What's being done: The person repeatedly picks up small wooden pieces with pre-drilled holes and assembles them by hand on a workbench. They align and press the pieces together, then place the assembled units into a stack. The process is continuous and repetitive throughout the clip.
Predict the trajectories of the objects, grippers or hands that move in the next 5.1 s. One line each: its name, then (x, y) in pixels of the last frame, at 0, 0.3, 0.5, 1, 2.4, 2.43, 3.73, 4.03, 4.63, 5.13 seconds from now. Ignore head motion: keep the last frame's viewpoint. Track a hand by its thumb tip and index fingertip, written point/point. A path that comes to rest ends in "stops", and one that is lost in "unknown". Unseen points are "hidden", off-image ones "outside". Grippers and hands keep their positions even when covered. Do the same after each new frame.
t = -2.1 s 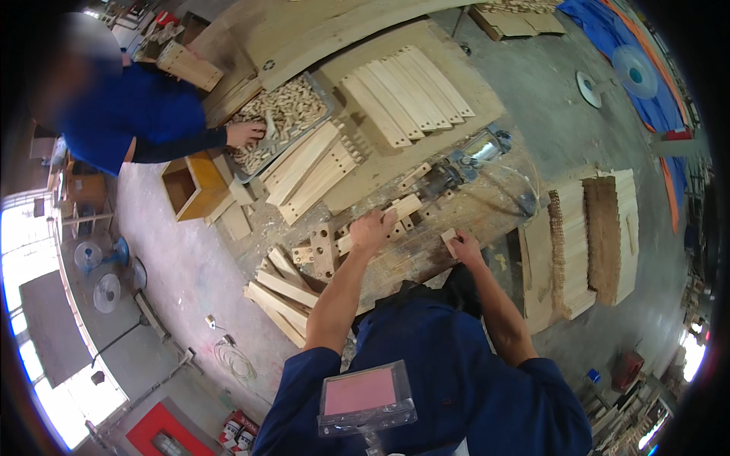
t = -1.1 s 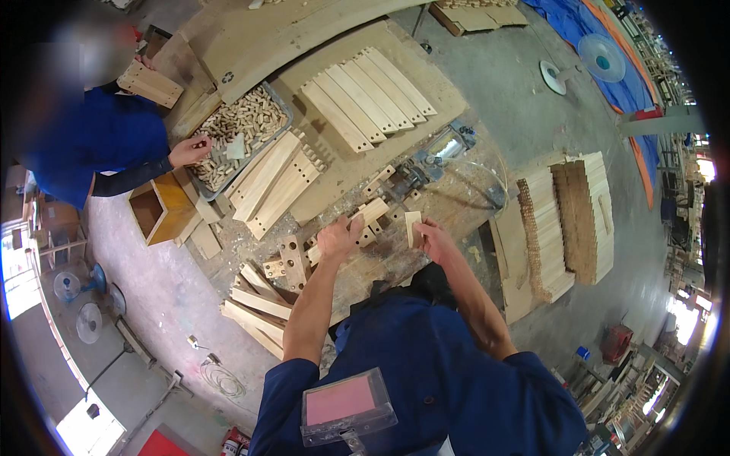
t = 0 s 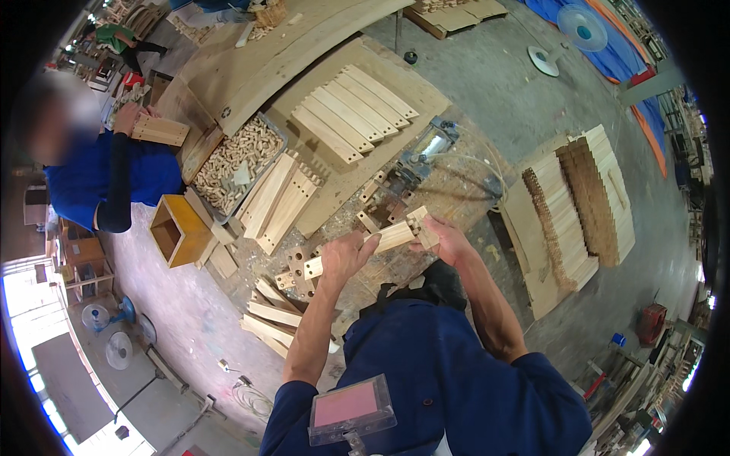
small wooden gauge block: (423, 227) (415, 225) (429, 219) (455, 239) (434, 239) (433, 238) (412, 216) (411, 216) (431, 216) (425, 213)
drilled wooden slat with dowels: (360, 251) (359, 247) (356, 198) (321, 128) stops
left hand: (378, 238)/(358, 249) (372, 233)/(357, 241) (368, 189)/(355, 181) (321, 120)/(300, 122) (363, 222)/(351, 230) (365, 223)/(352, 231) (377, 228)/(362, 230) (380, 228)/(366, 230) (363, 222)/(349, 232) (373, 253)/(350, 219)
right hand: (426, 215)/(411, 216) (421, 212)/(407, 215) (437, 208)/(421, 211) (461, 228)/(448, 230) (435, 227)/(424, 232) (435, 226)/(424, 231) (411, 205)/(404, 208) (411, 205)/(402, 208) (434, 205)/(425, 209) (427, 202)/(420, 208)

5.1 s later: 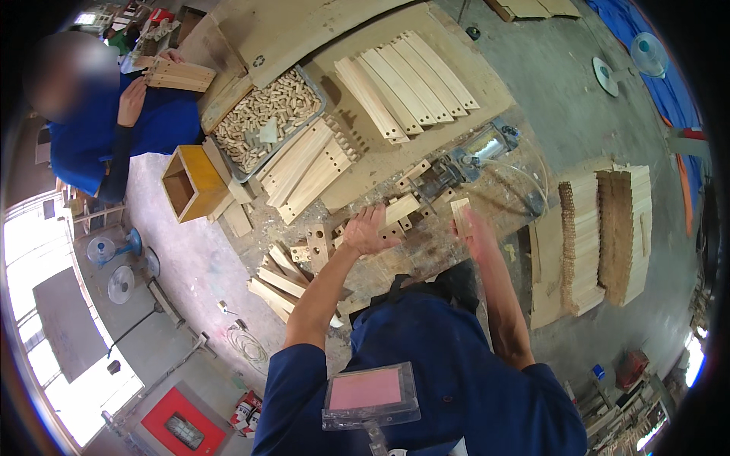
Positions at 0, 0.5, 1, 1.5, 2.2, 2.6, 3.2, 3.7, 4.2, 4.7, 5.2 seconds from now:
small wooden gauge block: (462, 217) (456, 217) (454, 216) (446, 217) (444, 218) (438, 211) (427, 219) (423, 187) (403, 194) (423, 177) (436, 217)
drilled wooden slat with dowels: (378, 222) (380, 222) (379, 217) (382, 232) (384, 239) (381, 233) (381, 240) (411, 219) (397, 224) (402, 225) (369, 231)
left hand: (399, 243)/(382, 202) (400, 243)/(382, 204) (397, 218)/(383, 200) (400, 231)/(395, 215) (402, 237)/(395, 220) (395, 232)/(387, 213) (397, 238)/(388, 214) (420, 226)/(409, 206) (406, 231)/(399, 221) (407, 228)/(398, 219) (373, 231)/(366, 226)
right hand: (468, 206)/(458, 209) (462, 207)/(452, 210) (459, 208)/(452, 207) (451, 206)/(444, 205) (446, 208)/(439, 207) (441, 199)/(432, 201) (429, 211)/(425, 209) (423, 176)/(431, 183) (397, 181)/(415, 194) (422, 163)/(418, 168) (427, 228)/(427, 214)

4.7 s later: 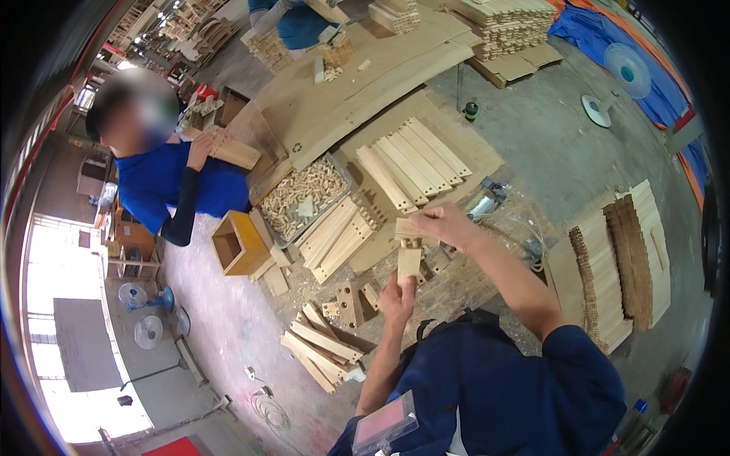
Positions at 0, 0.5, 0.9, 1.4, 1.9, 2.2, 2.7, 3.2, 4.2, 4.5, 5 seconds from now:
small wooden gauge block: (414, 229) (437, 268) (448, 288) stops
drilled wooden slat with dowels: (407, 275) (381, 282) (392, 300) (391, 295) (395, 258) (416, 266) (403, 276) (411, 276) (462, 304) (456, 298) (446, 291)
drilled wooden slat: (267, 237) (267, 237) (267, 237) (267, 237) (267, 237) (267, 237) (263, 240) (293, 260) (340, 244) stops
left hand: (410, 275)/(405, 272) (384, 281)/(379, 280) (394, 295)/(396, 298) (393, 294)/(396, 296) (407, 278)/(399, 266) (305, 267)/(299, 268) (286, 256)/(276, 261) (307, 283)/(283, 276) (335, 269)/(318, 256) (327, 276)/(298, 270) (327, 280)/(308, 273)
right hand: (411, 218)/(412, 225) (434, 282)/(433, 270) (408, 277)/(401, 260) (402, 278)/(402, 262) (375, 270)/(379, 234) (401, 272)/(397, 255) (383, 282)/(387, 270) (389, 274)/(397, 265) (445, 288)/(446, 283) (440, 284)/(441, 277) (427, 286)/(431, 277)

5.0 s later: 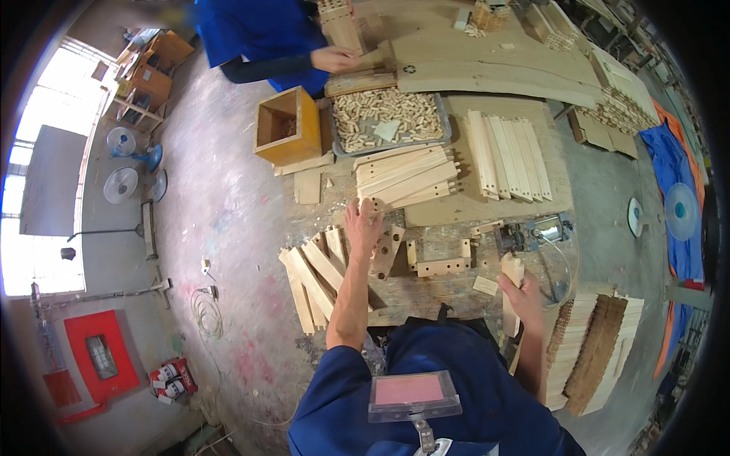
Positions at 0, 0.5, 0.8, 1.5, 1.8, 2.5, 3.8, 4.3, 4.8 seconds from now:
drilled wooden slat with dowels: (512, 293) (522, 297) (516, 296) (513, 295) (513, 295) (517, 298) (526, 316) (531, 308) (533, 302)
drilled wooden slat: (415, 185) (415, 185) (415, 185) (413, 186) (411, 188) (431, 193) (444, 250) stops
left hand: (380, 214)/(366, 196) (391, 178)/(386, 164) (402, 179)/(392, 167) (424, 193)/(418, 181) (417, 192)/(414, 178) (440, 201)/(444, 181) (455, 244)/(450, 244) stops
right hand: (501, 278)/(502, 272) (509, 286)/(511, 283) (506, 284)/(507, 282) (501, 283)/(503, 279) (501, 284)/(503, 282) (503, 291)/(506, 283) (516, 305)/(520, 298) (522, 300)/(524, 294) (523, 293)/(525, 287)

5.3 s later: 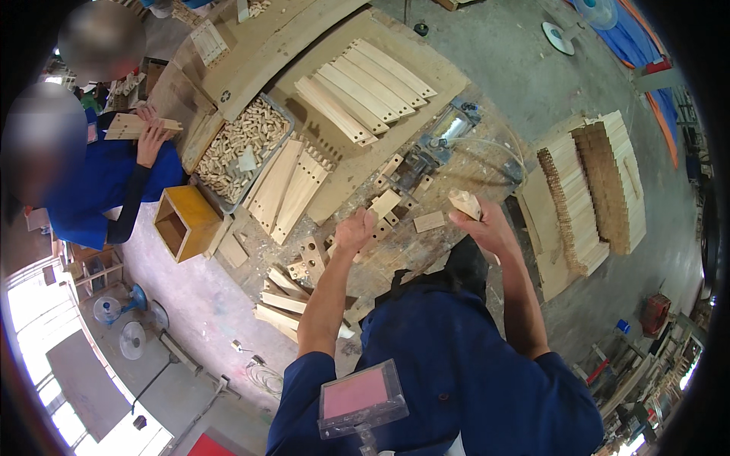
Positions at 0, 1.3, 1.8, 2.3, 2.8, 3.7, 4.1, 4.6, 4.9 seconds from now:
drilled wooden slat with dowels: (473, 217) (468, 222) (482, 226) (483, 229) (536, 239) (536, 324) (541, 318) (607, 220) (573, 168)
drilled wooden slat: (366, 222) (360, 226) (359, 215) (340, 194) (503, 162) (605, 186) (630, 184) stops
left hand: (372, 212)/(365, 214) (399, 229)/(370, 200) (366, 224)/(355, 212) (351, 218)/(340, 193) (517, 214)/(514, 198) (618, 187)/(617, 190) (619, 205)/(619, 206) (596, 195)/(591, 193) (569, 175)/(561, 166)
right hand: (455, 216)/(457, 205) (455, 229)/(461, 214) (462, 234)/(465, 221) (463, 239)/(464, 225) (527, 240)/(526, 234) (541, 309)/(533, 317) (548, 300)/(540, 306) (625, 203)/(616, 199) (598, 144)/(582, 133)

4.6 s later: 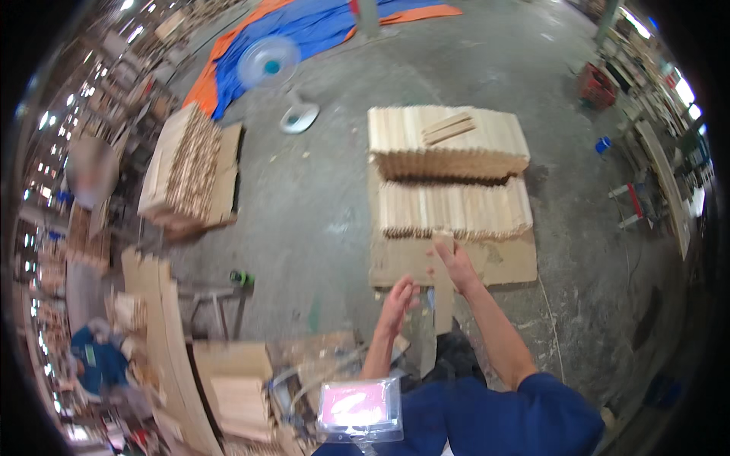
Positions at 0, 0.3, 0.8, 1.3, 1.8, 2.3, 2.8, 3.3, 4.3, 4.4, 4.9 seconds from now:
drilled wooden slat with dowels: (444, 285) (327, 374) (343, 450) (320, 455) outside outside (221, 400) (230, 361) (237, 356) (239, 363) (239, 363)
left hand: (408, 287)/(410, 280) (335, 377)/(335, 360) (347, 446)/(360, 433) (328, 452)/(334, 440) outside outside outside outside outside outside outside
right hand: (438, 244)/(434, 243) (307, 348)/(302, 340) (307, 426)/(305, 426) (304, 438)/(295, 434) outside outside (222, 404)/(210, 386) (227, 366)/(221, 348) (227, 353)/(228, 347) (228, 351)/(228, 345) (250, 396)/(245, 386)

